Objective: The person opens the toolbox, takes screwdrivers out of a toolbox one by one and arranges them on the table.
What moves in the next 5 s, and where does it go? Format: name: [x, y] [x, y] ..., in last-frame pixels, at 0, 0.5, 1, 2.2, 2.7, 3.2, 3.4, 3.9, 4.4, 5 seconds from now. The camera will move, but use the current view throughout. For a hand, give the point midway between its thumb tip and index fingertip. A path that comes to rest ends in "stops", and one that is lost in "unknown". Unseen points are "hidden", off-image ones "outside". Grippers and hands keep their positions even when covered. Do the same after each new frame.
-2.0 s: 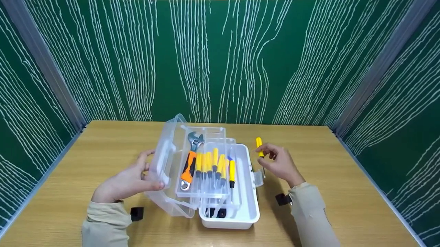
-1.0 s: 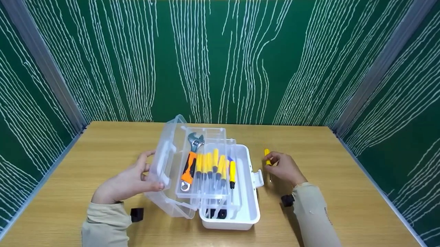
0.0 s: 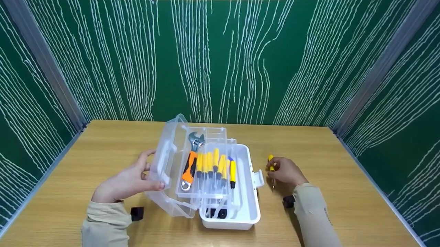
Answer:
right hand: [276, 170] [276, 171] [276, 172] [274, 153] [271, 150] [260, 154] [253, 158] [239, 173] [236, 180] [236, 181]

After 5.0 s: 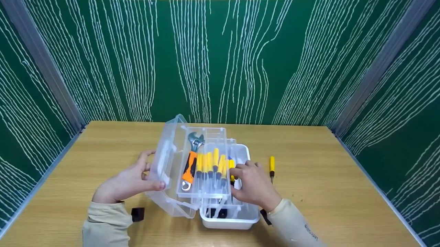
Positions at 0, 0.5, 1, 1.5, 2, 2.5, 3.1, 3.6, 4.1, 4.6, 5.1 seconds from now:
yellow-handled screwdriver: [232, 182] [232, 181] [232, 181] [231, 178] [233, 174] [240, 168] [251, 161] [264, 155] [272, 154] [276, 156] [278, 158]
right hand: [237, 180] [236, 179] [236, 180] [235, 177] [237, 173] [245, 168] [257, 162] [270, 156] [277, 155] [280, 155] [283, 158]

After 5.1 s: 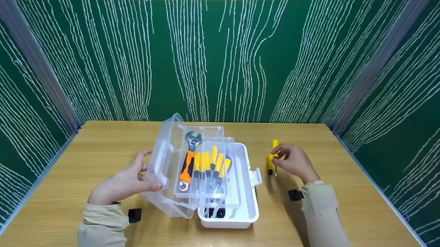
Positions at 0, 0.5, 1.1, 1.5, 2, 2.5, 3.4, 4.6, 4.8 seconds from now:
yellow-handled screwdriver: [276, 156] [278, 160] [278, 166] [278, 170] stops
right hand: [281, 156] [282, 158] [283, 166] [282, 169] [282, 171] [283, 167] [274, 156] [248, 166] [244, 169]

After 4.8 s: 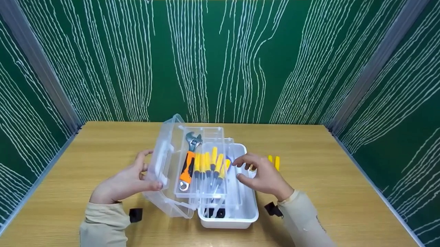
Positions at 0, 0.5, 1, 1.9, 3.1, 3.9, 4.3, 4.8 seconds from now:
yellow-handled screwdriver: [220, 180] [220, 180] [220, 180] [221, 181] [228, 179] [230, 181] [234, 173] [245, 164]
right hand: [243, 169] [239, 173] [235, 178] [233, 179] [233, 179] [233, 181] [237, 173] [249, 163]

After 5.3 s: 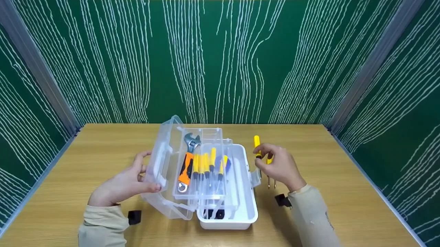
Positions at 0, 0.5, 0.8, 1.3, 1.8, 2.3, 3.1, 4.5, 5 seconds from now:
yellow-handled screwdriver: [258, 156] [261, 158] [262, 158] [262, 162] [262, 168] [261, 170] stops
right hand: [264, 156] [266, 157] [267, 158] [267, 162] [267, 168] [267, 170] [266, 172] [257, 157] [248, 161]

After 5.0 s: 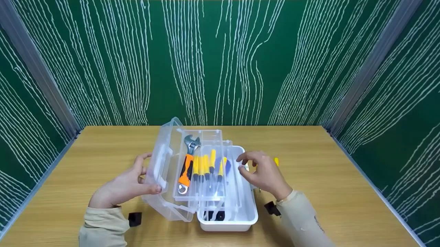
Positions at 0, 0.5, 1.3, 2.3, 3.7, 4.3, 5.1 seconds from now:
yellow-handled screwdriver: [220, 178] [220, 178] [220, 178] [225, 178] [228, 179] [231, 175] [245, 165]
right hand: [247, 163] [239, 168] [233, 174] [231, 179] [233, 179] [234, 176] [250, 164]

